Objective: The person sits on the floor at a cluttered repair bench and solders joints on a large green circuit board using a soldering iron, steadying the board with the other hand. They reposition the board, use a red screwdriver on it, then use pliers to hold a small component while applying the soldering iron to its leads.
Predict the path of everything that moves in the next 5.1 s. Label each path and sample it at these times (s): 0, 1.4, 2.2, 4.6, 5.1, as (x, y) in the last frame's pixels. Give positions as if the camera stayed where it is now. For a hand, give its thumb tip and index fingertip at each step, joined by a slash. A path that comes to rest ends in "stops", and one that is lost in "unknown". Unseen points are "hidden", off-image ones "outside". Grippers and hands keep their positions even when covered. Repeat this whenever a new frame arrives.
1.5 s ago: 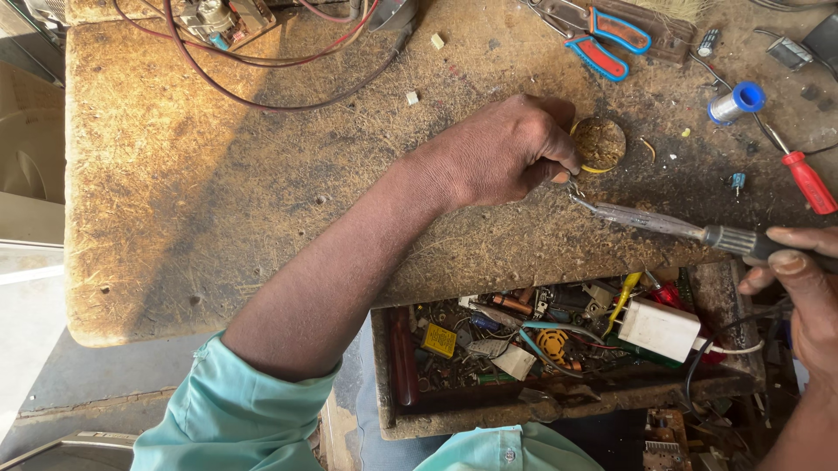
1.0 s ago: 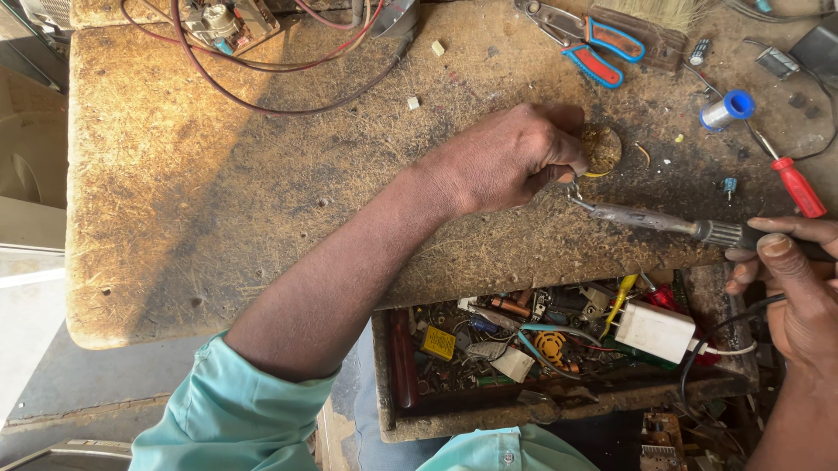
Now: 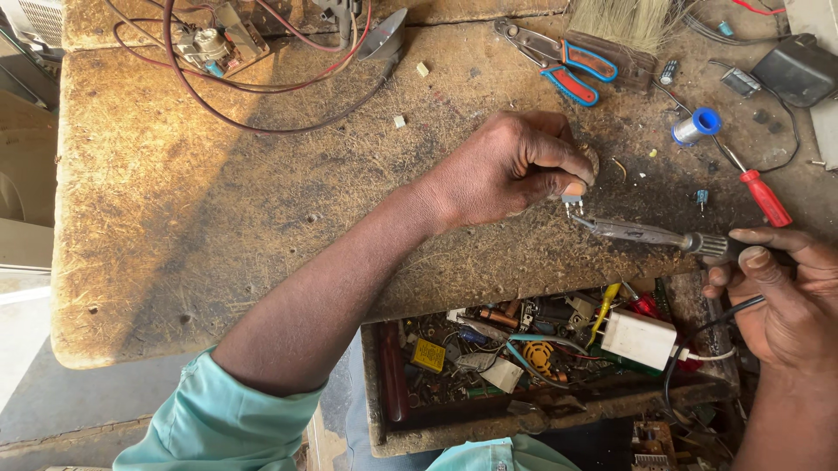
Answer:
soldering iron: (690, 242) (701, 257) (740, 277) hidden hidden
small grey component with metal leads: (572, 199) (587, 193) (608, 179) hidden hidden
left hand: (578, 195)/(595, 176) (584, 187)/(606, 172) (589, 175)/(614, 160) unknown
right hand: (753, 259)/(747, 256) (769, 282)/(758, 279) (819, 301)/(787, 286) unknown

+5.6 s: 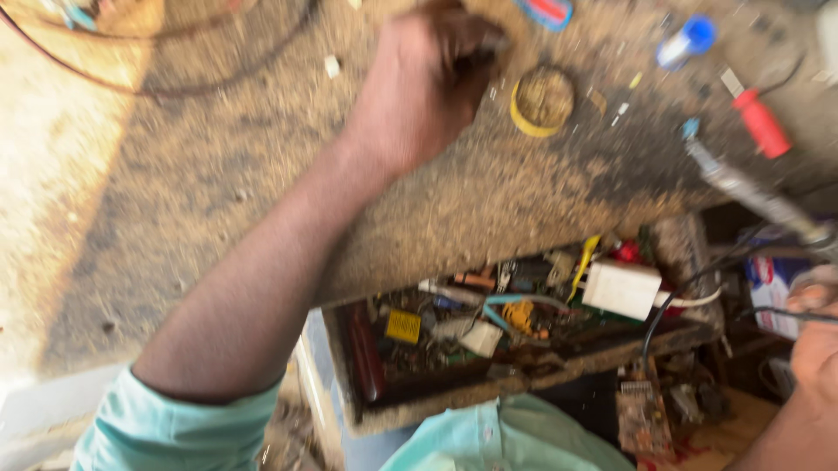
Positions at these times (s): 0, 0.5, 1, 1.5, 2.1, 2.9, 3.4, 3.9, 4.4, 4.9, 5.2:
soldering iron: (799, 222) (765, 211) (724, 209) (700, 202) (723, 201) (707, 181) (694, 176) (692, 179) (678, 181) (656, 183) (653, 186)
small grey component with metal leads: hidden (527, 85) (547, 96) (551, 112) (557, 88) (567, 73) (572, 88) (570, 92) (566, 92) stops
left hand: (490, 64)/(498, 51) (520, 73)/(528, 55) (532, 93)/(551, 69) (536, 115)/(563, 89) (537, 83)/(555, 63) (545, 102)/(571, 67) (552, 108)/(570, 91) (552, 114)/(565, 98) (555, 128)/(553, 111) (556, 124)/(556, 95) (555, 127)/(555, 102)
right hand: outside/(821, 293) outside (801, 246)/(795, 240) (776, 235)/(769, 231) (791, 245)/(784, 238) (770, 218)/(760, 212) (755, 220)/(749, 211) (752, 219)/(744, 212) (740, 216)/(729, 208) (716, 217)/(699, 199) (706, 219)/(688, 201)

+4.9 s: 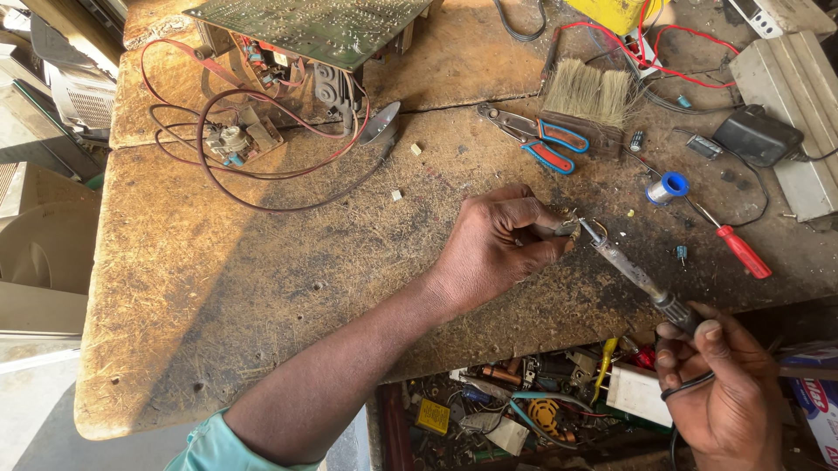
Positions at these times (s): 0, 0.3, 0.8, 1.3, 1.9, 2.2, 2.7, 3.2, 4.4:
soldering iron: (657, 296) (654, 298) (647, 301) (675, 323) (718, 332) (690, 335) (681, 336) (676, 333) (737, 329)
small grey component with metal leads: (566, 228) (567, 229) (569, 228) (579, 245) (590, 264) (588, 258) (589, 259) (588, 261) (587, 272)
left hand: (564, 250)/(563, 231) (564, 252)/(562, 235) (565, 251)/(570, 231) (550, 267)/(584, 252) (576, 277)/(585, 266) (576, 277)/(584, 261) (576, 276)/(584, 259) (584, 282)/(584, 264) (564, 277)/(582, 267)
right hand: (712, 328)/(696, 311) (703, 329)/(686, 312) (695, 333)/(689, 337) (734, 365)/(717, 366) (779, 378)/(759, 368) (754, 370)/(729, 360) (743, 367)/(722, 362) (738, 365)/(716, 359) (789, 373)/(762, 371)

